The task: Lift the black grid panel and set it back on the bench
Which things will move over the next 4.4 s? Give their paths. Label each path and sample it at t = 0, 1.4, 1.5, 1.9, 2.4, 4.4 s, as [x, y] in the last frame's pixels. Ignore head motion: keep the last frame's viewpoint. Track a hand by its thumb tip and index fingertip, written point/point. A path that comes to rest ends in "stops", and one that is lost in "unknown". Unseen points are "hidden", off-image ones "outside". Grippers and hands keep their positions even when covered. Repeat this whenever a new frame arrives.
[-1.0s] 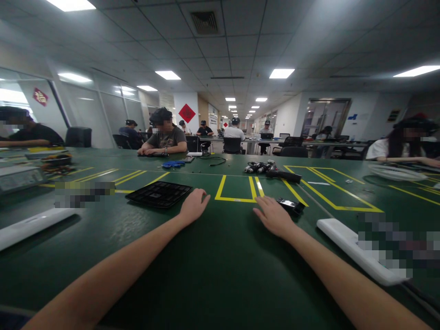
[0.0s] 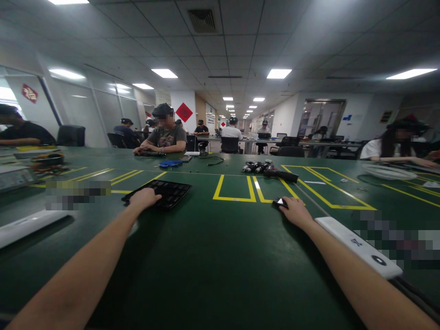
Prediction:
right hand: [280, 206]/[281, 199] [245, 223]/[234, 210] [245, 222]/[234, 210] [244, 224]/[234, 213] [244, 224]/[235, 214] [277, 206]/[281, 197]

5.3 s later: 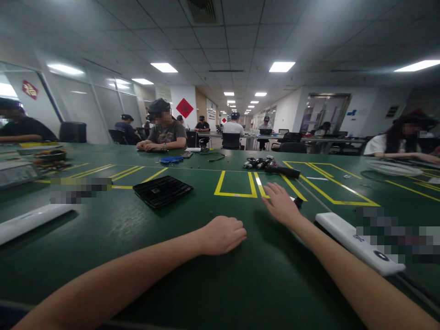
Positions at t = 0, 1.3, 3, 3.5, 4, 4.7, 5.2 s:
black grid panel: [162, 191] [167, 191] [253, 212] stops
small black part with white label: [294, 201] [281, 197] hidden hidden hidden hidden hidden
left hand: [243, 239]/[240, 239] [166, 191]/[157, 192] [234, 206]/[231, 208] [238, 205]/[234, 208] [241, 201]/[235, 208] [241, 202]/[235, 208] [238, 206]/[233, 212]
right hand: [263, 199]/[262, 189] [278, 201]/[277, 194] unknown

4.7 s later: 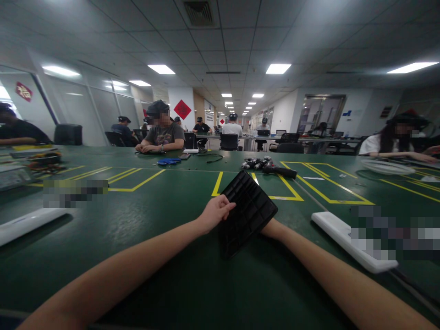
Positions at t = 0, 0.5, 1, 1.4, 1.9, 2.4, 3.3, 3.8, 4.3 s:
black grid panel: [245, 213] [247, 211] [247, 212] [246, 213] [222, 185] [199, 187] [160, 192] [160, 192] hidden
small black part with white label: hidden hidden hidden hidden [254, 194] [283, 198] [287, 198] [287, 198] [284, 198]
left hand: [235, 203]/[229, 208] [232, 206]/[228, 212] [230, 210]/[231, 211] [232, 210]/[229, 205] [211, 191]/[206, 191] unknown
right hand: [242, 214]/[231, 203] [242, 216]/[232, 202] [243, 215]/[232, 201] [242, 217]/[231, 202] [253, 202]/[250, 191] [280, 200]/[281, 194] [267, 196]/[269, 186] [282, 200]/[283, 195] [282, 200]/[283, 196]

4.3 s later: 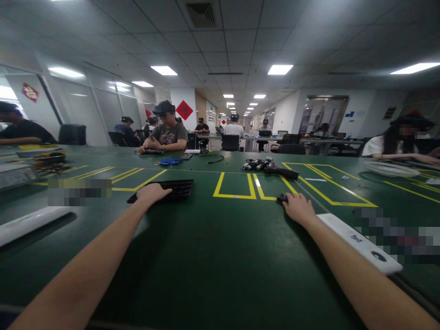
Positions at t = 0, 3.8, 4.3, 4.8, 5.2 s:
black grid panel: hidden [247, 215] [247, 215] [246, 215] [190, 179]
small black part with white label: [287, 199] hidden hidden hidden [270, 196]

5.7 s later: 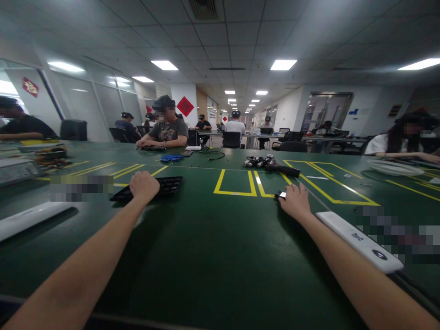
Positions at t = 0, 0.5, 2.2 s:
black grid panel: [151, 189] [152, 187] [181, 180]
small black part with white label: [285, 196] [291, 197] [274, 196]
left hand: [157, 181]/[155, 180] [213, 201]/[218, 196] [187, 183]/[180, 188]
right hand: [279, 197]/[284, 189] [236, 221]/[235, 209] [271, 201]/[269, 193]

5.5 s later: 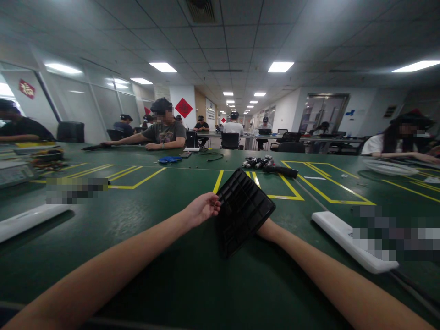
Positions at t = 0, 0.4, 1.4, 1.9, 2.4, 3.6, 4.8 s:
black grid panel: [244, 211] [242, 209] [159, 189] [159, 189] [159, 189] [194, 183] [244, 213]
small black part with white label: hidden hidden [282, 197] [282, 197] [282, 197] [268, 193] hidden
left hand: [220, 198]/[218, 200] [229, 211]/[223, 204] [197, 194]/[199, 196] [222, 214]/[224, 204] [204, 202]/[199, 202] [191, 187]/[183, 190] [229, 202]/[222, 207]
right hand: [238, 212]/[229, 200] [240, 211]/[233, 198] [254, 204]/[254, 193] [249, 205]/[245, 195] [277, 199]/[278, 194] [268, 199]/[265, 190] unknown

